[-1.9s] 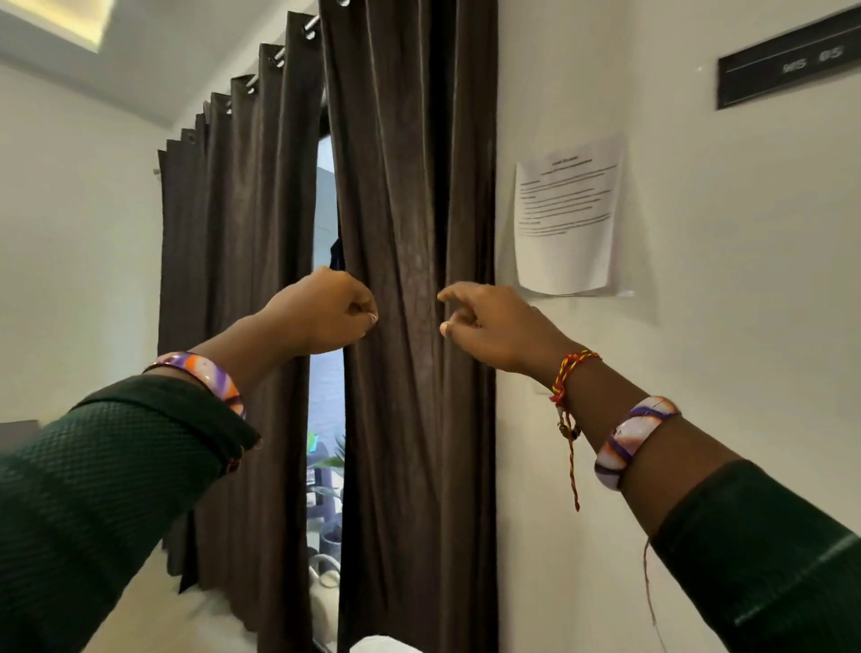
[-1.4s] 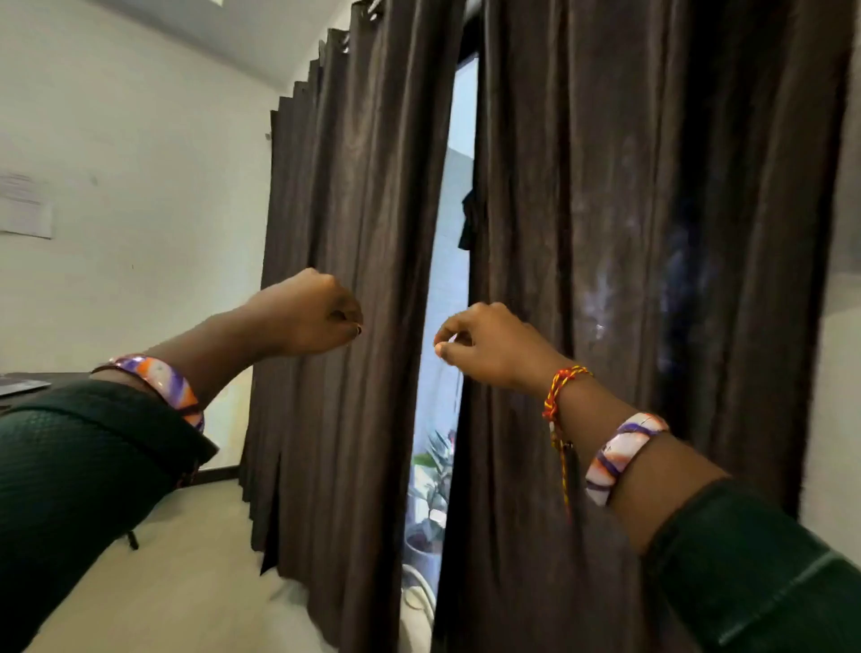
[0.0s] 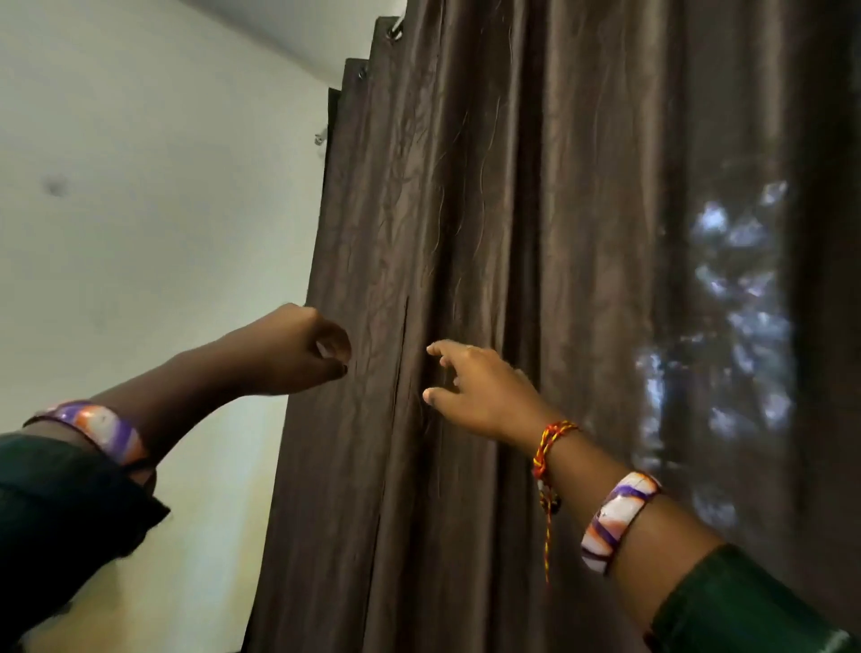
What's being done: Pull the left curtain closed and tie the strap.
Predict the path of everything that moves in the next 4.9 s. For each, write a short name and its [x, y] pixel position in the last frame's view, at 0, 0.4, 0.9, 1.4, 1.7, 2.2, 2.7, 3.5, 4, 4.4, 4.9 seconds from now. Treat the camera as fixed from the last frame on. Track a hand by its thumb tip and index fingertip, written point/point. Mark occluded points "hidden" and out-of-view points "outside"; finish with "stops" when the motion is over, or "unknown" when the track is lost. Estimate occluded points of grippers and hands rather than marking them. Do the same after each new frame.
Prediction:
dark brown curtain panel: [350, 404] [350, 404] [336, 303] [333, 304] [343, 297] [301, 301] [277, 312] [296, 303] [304, 292] [317, 266] [332, 260]
left hand: [344, 360]/[352, 353] [400, 321]/[395, 271] [421, 299]/[433, 294] [410, 302]/[380, 262] [396, 305]/[392, 291] [352, 298]/[359, 296] [307, 303]/[309, 313] [332, 302]/[326, 300] [330, 276]/[350, 283] [359, 260]/[365, 257] [376, 263]/[374, 262]
right hand: [420, 386]/[424, 341] [464, 307]/[484, 265] [398, 270]/[407, 252] [413, 289]/[419, 251] [410, 296]/[405, 256] [356, 287]/[355, 258] [322, 300]/[321, 277] [347, 305]/[350, 279] [355, 301]/[356, 275] [368, 282]/[364, 254] [368, 283]/[380, 251]

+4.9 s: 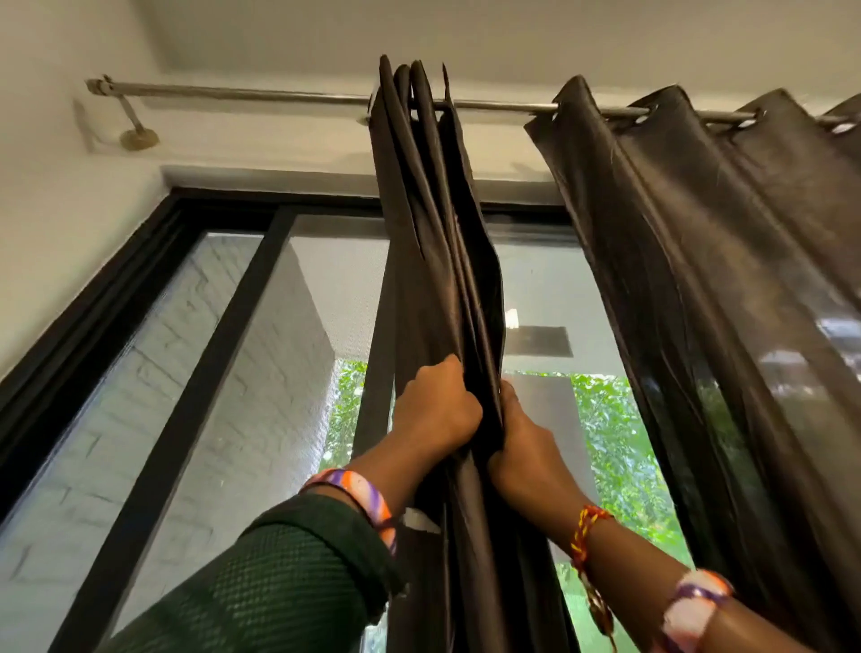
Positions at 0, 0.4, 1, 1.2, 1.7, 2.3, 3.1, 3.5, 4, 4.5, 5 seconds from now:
dark brown curtain panel: [451, 350] [385, 439] outside outside outside outside outside outside outside hidden hidden
left hand: [463, 391]/[458, 388] [366, 452]/[320, 413] outside outside outside outside outside unknown
right hand: [470, 439]/[485, 372] [409, 509]/[452, 408] outside outside unknown

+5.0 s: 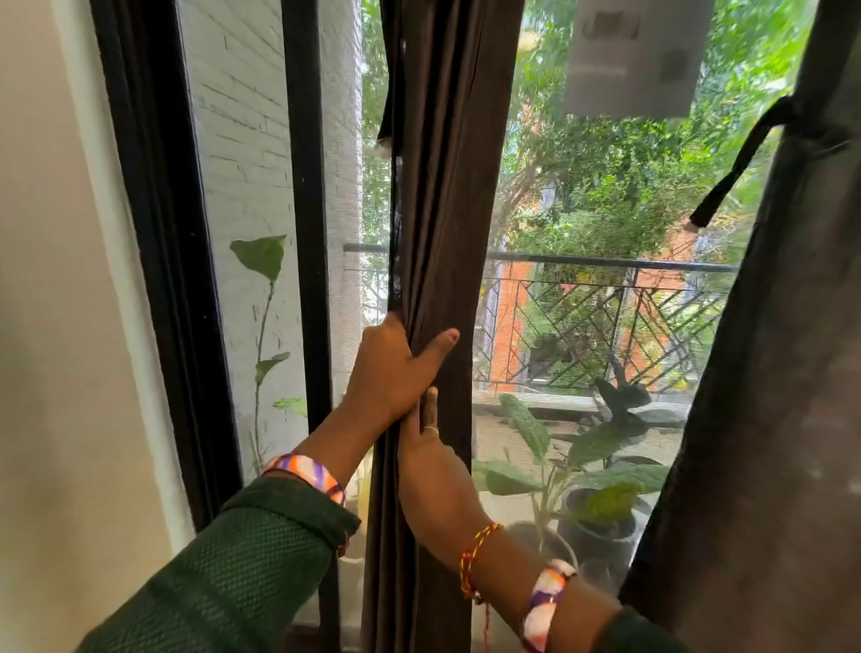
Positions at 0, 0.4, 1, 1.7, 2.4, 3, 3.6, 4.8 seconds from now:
dark brown curtain panel: [433, 316] [441, 321] [504, 184] [500, 17] outside outside outside outside
brown curtain tie strap: [387, 81] [387, 81] [387, 81] [387, 81] outside outside outside outside
left hand: [445, 322]/[425, 321] [423, 325]/[374, 253] [511, 258]/[489, 250] [516, 82]/[510, 76] outside outside outside outside
right hand: [421, 456]/[417, 375] [439, 384]/[456, 326] [505, 224]/[489, 193] outside outside outside outside outside

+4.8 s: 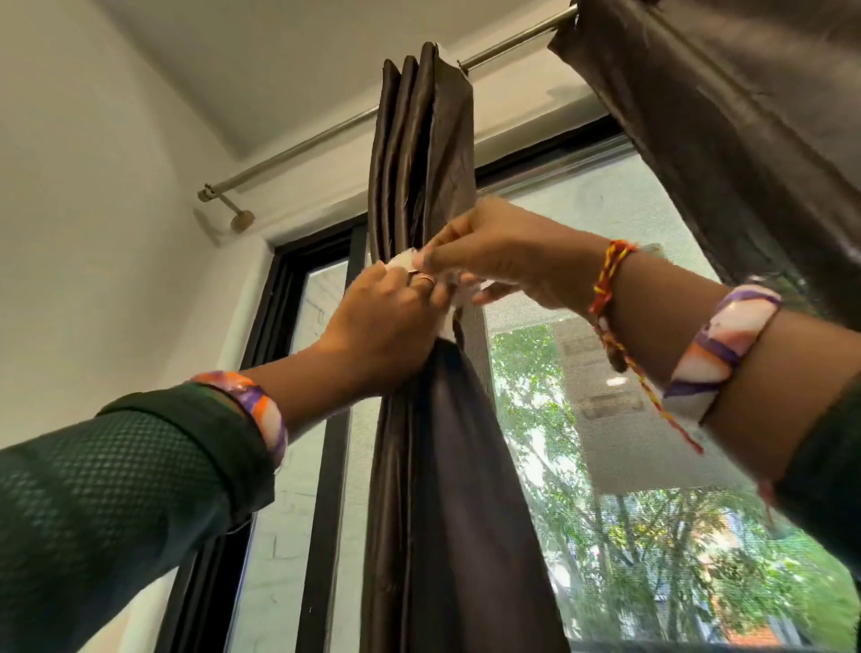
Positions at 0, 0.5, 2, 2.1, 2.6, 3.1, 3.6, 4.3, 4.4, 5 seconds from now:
dark brown curtain panel: [428, 364] [419, 359] [365, 349] [373, 357] [373, 357] [403, 388] [322, 404] [97, 419] [87, 413] [121, 406]
brown curtain tie strap: [424, 276] [436, 292] [406, 379] [427, 384] [471, 403] [40, 456] stops
left hand: [430, 312]/[427, 291] [437, 313]/[434, 293] [300, 360]/[309, 355] [298, 370]/[308, 361] [343, 420]/[357, 407] [452, 410]/[435, 417] [336, 428]/[334, 428] [99, 456]/[91, 461] [81, 459]/[74, 463] [121, 457]/[104, 455]
right hand: [413, 267]/[420, 272] [447, 283]/[450, 290] [409, 404]/[410, 397] [410, 405]/[415, 397] [427, 441]/[456, 434] [425, 491]/[477, 409] [320, 484]/[331, 419] [58, 513]/[102, 445] [46, 509]/[88, 449] [133, 472]/[157, 451]

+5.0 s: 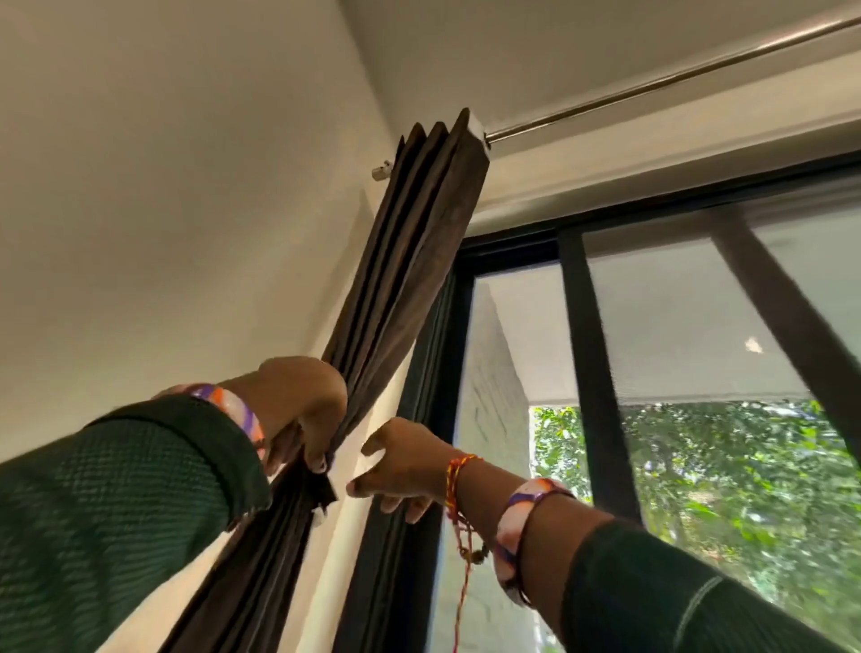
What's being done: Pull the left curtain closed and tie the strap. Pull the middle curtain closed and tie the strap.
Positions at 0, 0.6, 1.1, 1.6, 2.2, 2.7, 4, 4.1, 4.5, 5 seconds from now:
dark brown curtain panel: [361, 370] [425, 240] stops
left hand: [328, 458]/[291, 449] outside unknown
right hand: [348, 488]/[365, 459] outside unknown

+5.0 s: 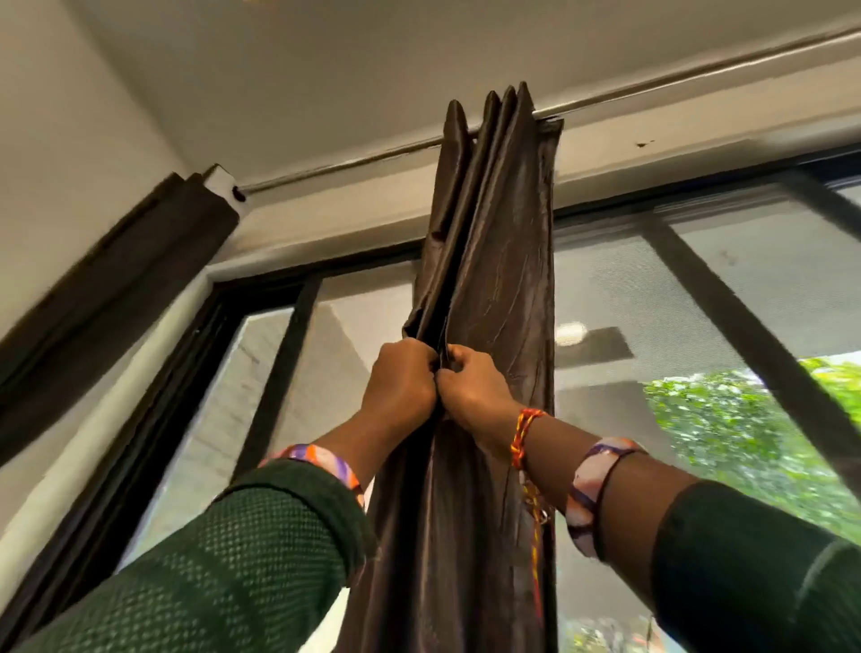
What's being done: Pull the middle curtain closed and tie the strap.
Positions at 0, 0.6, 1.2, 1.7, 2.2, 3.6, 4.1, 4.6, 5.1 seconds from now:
dark brown curtain panel: [471, 370] [608, 480] outside outside outside hidden hidden hidden hidden
left hand: [430, 367]/[439, 376] [568, 546]/[530, 443] unknown
right hand: [430, 375]/[423, 358] [618, 502]/[625, 415] outside unknown

